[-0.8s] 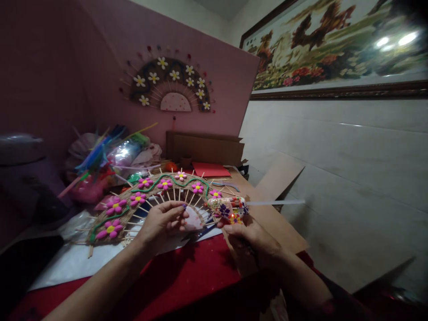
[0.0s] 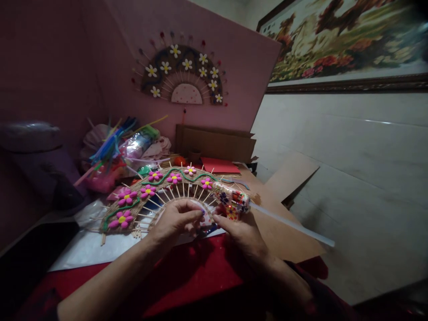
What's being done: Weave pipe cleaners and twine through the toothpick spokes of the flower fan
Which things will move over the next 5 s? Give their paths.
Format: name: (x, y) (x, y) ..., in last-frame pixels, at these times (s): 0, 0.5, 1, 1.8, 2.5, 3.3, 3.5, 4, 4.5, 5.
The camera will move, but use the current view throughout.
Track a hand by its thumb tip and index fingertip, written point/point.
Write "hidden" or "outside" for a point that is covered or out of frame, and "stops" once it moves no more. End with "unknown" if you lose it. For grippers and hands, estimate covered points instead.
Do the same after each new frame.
floral-patterned hot glue gun: (232, 202) (230, 203) (226, 203) (227, 202) (232, 202) (231, 221) stops
left hand: (205, 212)/(201, 214) (209, 217)/(207, 218) (212, 217)/(206, 221) (211, 216)/(208, 217) (203, 208)/(199, 211) (198, 211)/(195, 211) stops
right hand: (214, 214)/(215, 211) (210, 214)/(213, 210) (208, 216)/(207, 214) (209, 214)/(210, 212) (220, 208)/(212, 218) (224, 233)/(221, 248) (223, 233)/(220, 247) (222, 235)/(218, 250) (223, 236)/(216, 245) (223, 235)/(217, 243)

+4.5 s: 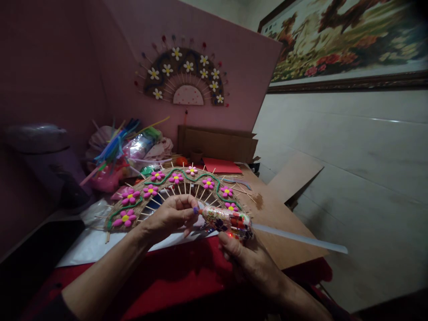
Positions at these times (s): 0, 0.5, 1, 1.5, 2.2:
right hand: (223, 235)/(217, 244) (223, 233)/(217, 241) (220, 229)/(209, 227) (218, 226)/(210, 228) unknown

